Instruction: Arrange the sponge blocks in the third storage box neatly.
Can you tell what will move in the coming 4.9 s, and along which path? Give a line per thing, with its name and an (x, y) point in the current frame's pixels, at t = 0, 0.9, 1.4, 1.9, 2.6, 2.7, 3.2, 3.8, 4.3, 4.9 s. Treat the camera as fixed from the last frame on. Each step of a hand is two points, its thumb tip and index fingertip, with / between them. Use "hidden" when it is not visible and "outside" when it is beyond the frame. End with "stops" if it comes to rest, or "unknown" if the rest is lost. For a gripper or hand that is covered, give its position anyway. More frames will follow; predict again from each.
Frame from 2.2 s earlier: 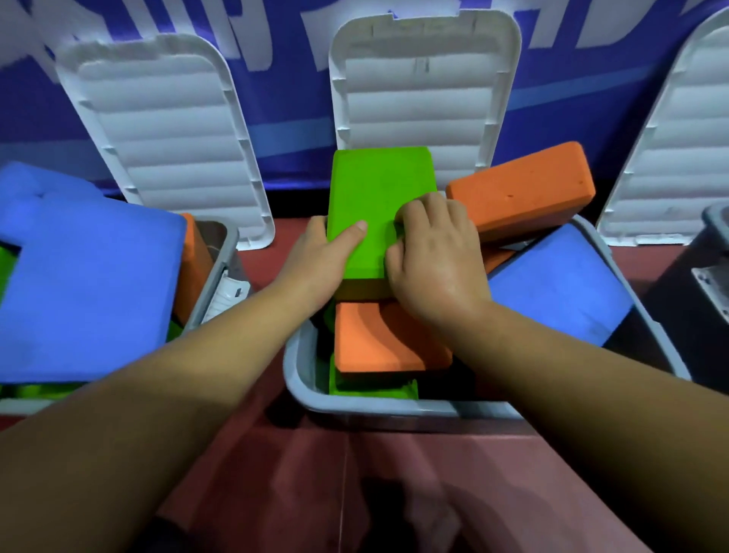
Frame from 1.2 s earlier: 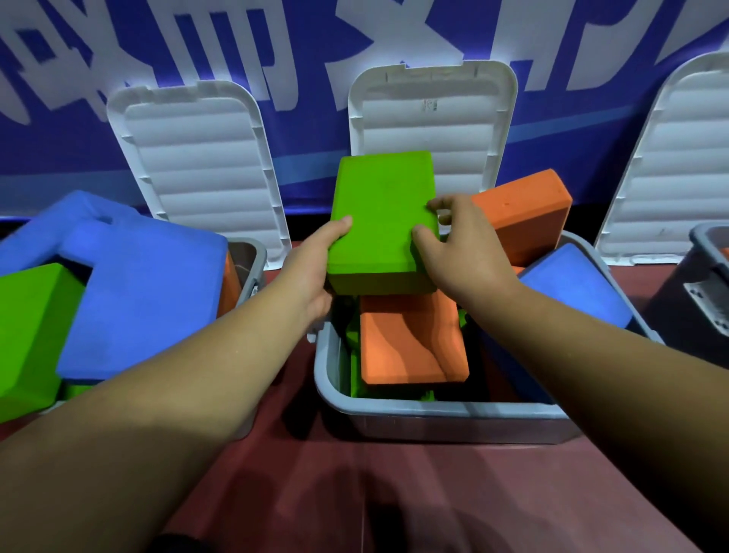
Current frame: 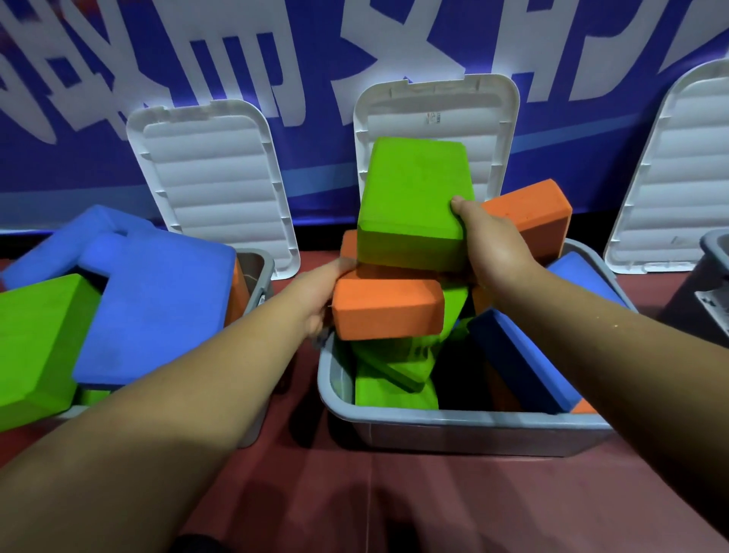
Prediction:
green foam block: (415, 202) (363, 247) (353, 231) (354, 215) (365, 212) stops
orange foam block: (387, 299) (359, 321) (324, 294) (352, 270) (376, 263) stops
blue foam block: (535, 342) (535, 342) (535, 342) (535, 342) (535, 342) (535, 342) (618, 337) (639, 228) (721, 189) (661, 143)
orange foam block: (531, 219) (531, 219) (531, 219) (531, 219) (531, 219) (531, 219) (531, 219) (554, 233) (575, 245) (508, 138)
left hand: (364, 262)/(364, 277) (331, 279)/(335, 283) (285, 247)/(299, 255) (313, 246)/(322, 244) (366, 307)/(365, 317) (396, 298)/(392, 313) (549, 314)/(498, 330) (474, 185)/(510, 205) (568, 271)/(548, 205) (503, 136)/(464, 128)
right hand: (451, 192)/(448, 232) (399, 238)/(403, 263) (376, 233)/(378, 260) (356, 222)/(367, 241) (403, 263)/(402, 275) (424, 259)/(421, 273) (593, 254)/(584, 273) (654, 207)/(615, 237) outside/(725, 222) outside/(664, 181)

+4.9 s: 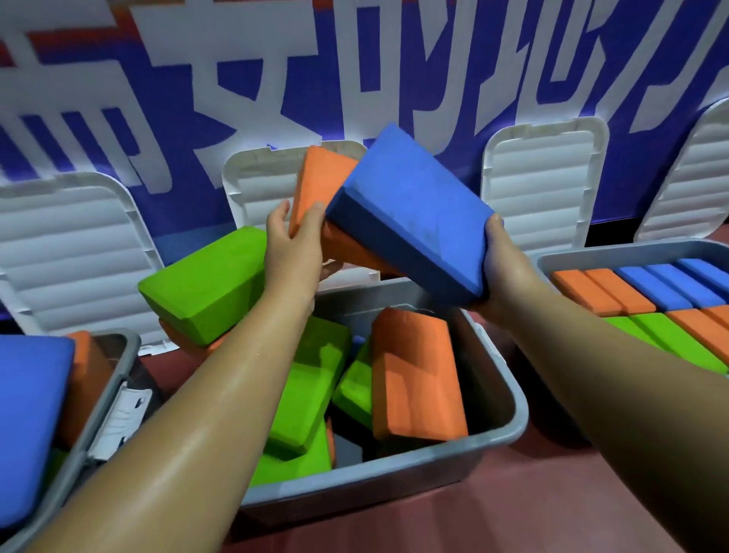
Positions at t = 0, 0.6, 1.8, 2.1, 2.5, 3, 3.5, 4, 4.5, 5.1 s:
blue foam block: (412, 214) (308, 184) (196, 216) stops
orange foam block: (330, 205) (289, 247) (209, 271) stops
orange foam block: (416, 374) (416, 374) (416, 374) (416, 374) (424, 392) (431, 387) (429, 387) (422, 326) (427, 349) (433, 365)
green foam block: (357, 388) (357, 388) (357, 388) (357, 388) (357, 388) (370, 403) (372, 405) (360, 382) stops
left hand: (322, 206)/(295, 198) (222, 217)/(227, 224) (230, 386)/(239, 401) (304, 390)/(304, 403) (349, 388)/(347, 381) (379, 394)/(357, 401) (389, 402)/(356, 370) (358, 358)/(334, 314) (373, 358)/(343, 315) (360, 336)/(333, 314)
right hand: (494, 210)/(465, 229) (404, 174)/(382, 200) (322, 288)/(318, 297) (369, 334)/(371, 325) (385, 362)/(376, 323) (372, 333)/(406, 311) (388, 340)/(411, 299) (397, 277)/(423, 256) (416, 321)/(435, 295) (409, 326)/(438, 297)

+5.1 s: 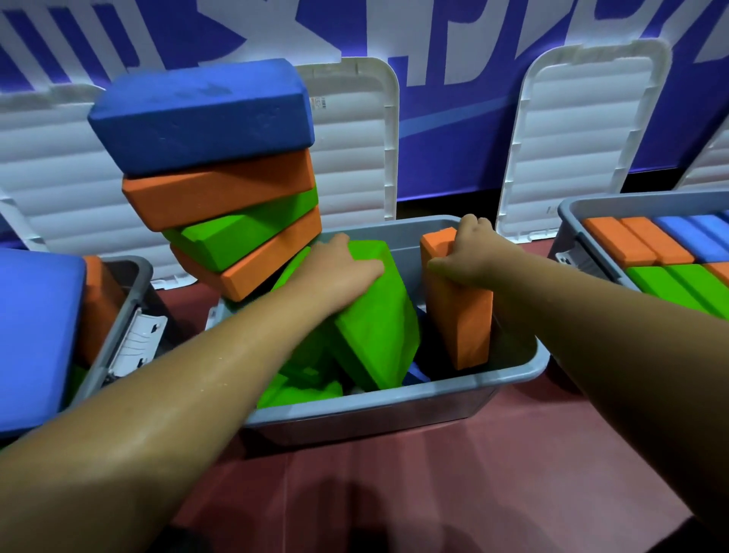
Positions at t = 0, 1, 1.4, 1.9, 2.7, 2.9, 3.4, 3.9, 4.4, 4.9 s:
orange foam block: (458, 299) (458, 347) stops
green foam block: (376, 314) (341, 316) (323, 335) (315, 332) (312, 331) (319, 319) (322, 341) (336, 294) (269, 314) (220, 332)
green foam block: (302, 331) (302, 331) (302, 331) (302, 331) (302, 331) (302, 331) (320, 259) (310, 294) (300, 327) (290, 358)
blue foam block: (417, 371) (417, 371) (417, 371) (398, 319) (406, 333) (400, 338) stops
left hand: (381, 265)/(351, 246) (346, 327)/(338, 257) (355, 319)/(346, 245) (327, 302)/(339, 266) (339, 317)/(339, 262) (348, 360)/(334, 262) (345, 346)/(315, 273) (338, 274)/(313, 266) (260, 259)/(228, 293) (207, 287)/(219, 235)
right hand: (430, 263)/(463, 235) (356, 280)/(369, 308) (352, 262)/(349, 272) (388, 277)/(373, 265) (373, 287)/(379, 281) (371, 270)/(372, 277) (351, 267)/(373, 281) (384, 236)/(382, 248) (343, 279)/(334, 304) (309, 307)/(311, 334)

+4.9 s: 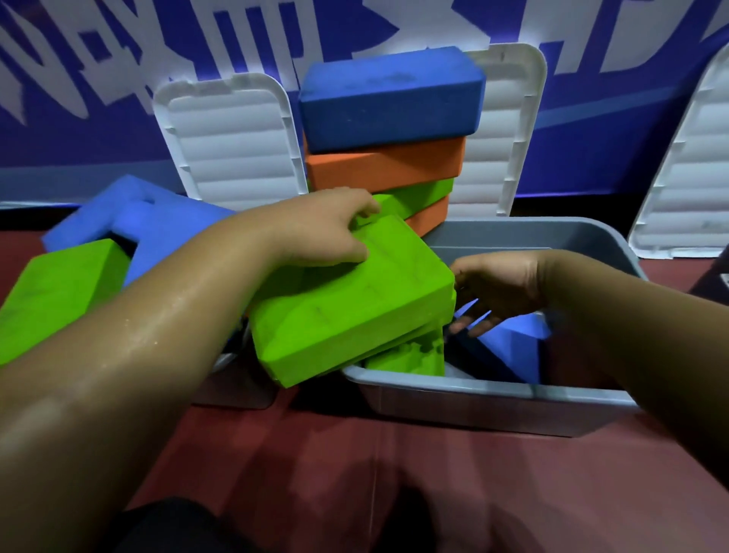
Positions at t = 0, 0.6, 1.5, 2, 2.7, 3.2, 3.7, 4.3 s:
green foam block: (353, 296) (375, 303) (390, 300) (366, 308) (371, 303) (386, 306) (379, 305) (452, 298)
blue foam block: (503, 342) (503, 342) (499, 343) (496, 286) (552, 260) (589, 242) stops
left hand: (368, 253)/(378, 209) (474, 260)/(443, 270) (473, 263)/(451, 273) (466, 260)/(441, 270) (492, 295)/(456, 281) (466, 298)/(387, 221) (363, 262)/(312, 293) (419, 275)/(393, 284)
right hand: (443, 286)/(434, 312) (509, 281)/(501, 284) (504, 330)/(469, 291) (507, 289)/(522, 248) (537, 235)/(595, 219) (458, 228)/(479, 254) (432, 251)/(424, 309) (482, 254)/(483, 284)

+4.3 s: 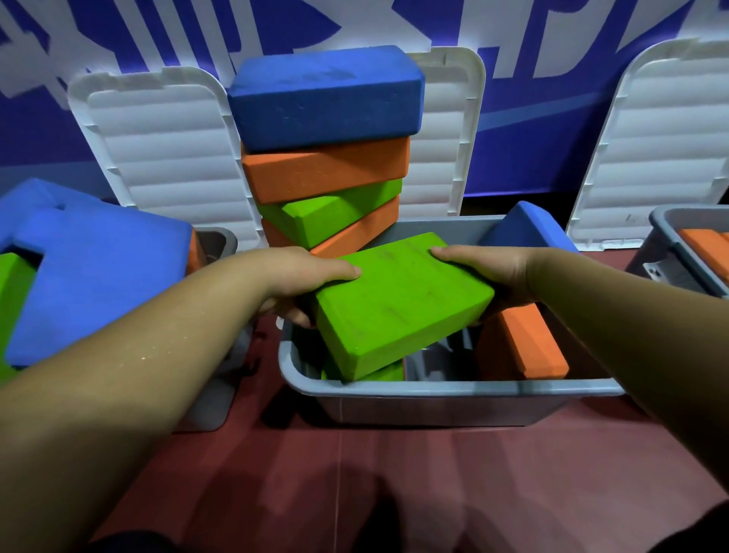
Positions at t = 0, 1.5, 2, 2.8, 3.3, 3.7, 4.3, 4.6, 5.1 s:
orange foam block: (522, 342) (522, 342) (522, 342) (543, 326) (541, 334) (537, 334) (538, 345) stops
green foam block: (401, 302) (393, 310) (416, 309) (416, 309) (416, 309) (416, 309) (416, 309) (395, 312) (470, 257)
blue foam block: (526, 231) (526, 231) (549, 254) (577, 246) (551, 265) (542, 270) (552, 268) stops
left hand: (368, 279)/(344, 288) (339, 281)/(316, 284) (482, 269)/(471, 273) (573, 360)/(510, 321) (569, 359)/(507, 322) (565, 363)/(501, 326) (433, 275)/(423, 279) (356, 289)/(313, 266) (407, 262)/(391, 278)
right hand: (432, 254)/(436, 283) (418, 276)/(433, 290) (533, 206)/(553, 207) (506, 246)/(537, 215) (508, 254)/(534, 243) (504, 276)/(520, 263) (469, 250)/(478, 268) (412, 278)/(432, 290) (508, 213)/(526, 227)

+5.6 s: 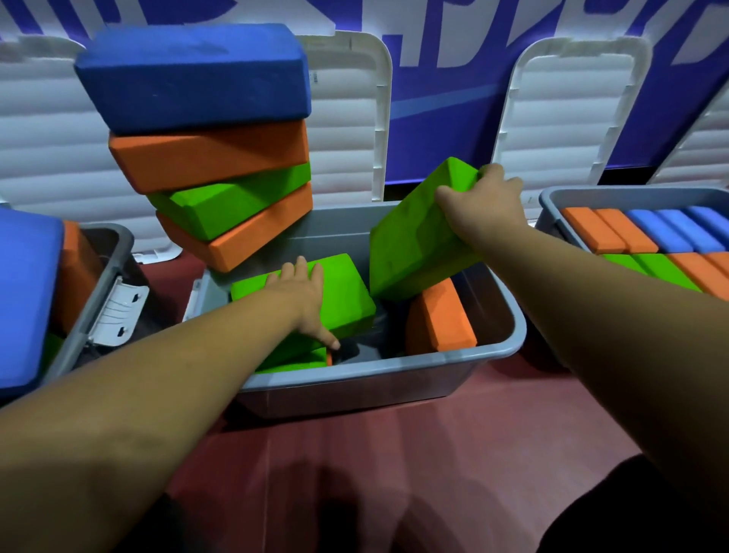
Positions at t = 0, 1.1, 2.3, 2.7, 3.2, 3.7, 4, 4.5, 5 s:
green foam block: (424, 231) (402, 323) stops
green foam block: (313, 302) (315, 268) (393, 183) (400, 215) (395, 232) (390, 241) (387, 249) (385, 250) (380, 243)
left hand: (344, 348)/(316, 259) (354, 281)/(281, 226) (397, 244)/(353, 166) (395, 262)/(382, 219) (404, 279)/(390, 272) (408, 301)/(372, 226) (405, 302)/(383, 245) (409, 294)/(378, 249) (284, 313)/(267, 309)
right hand: (443, 188)/(479, 183) (372, 302)/(398, 269) (424, 157)/(415, 177) (415, 186)/(415, 205) (408, 207)/(416, 242) (398, 229)/(398, 220) (397, 248)/(400, 238) (396, 250)/(400, 240) (334, 260)/(338, 263)

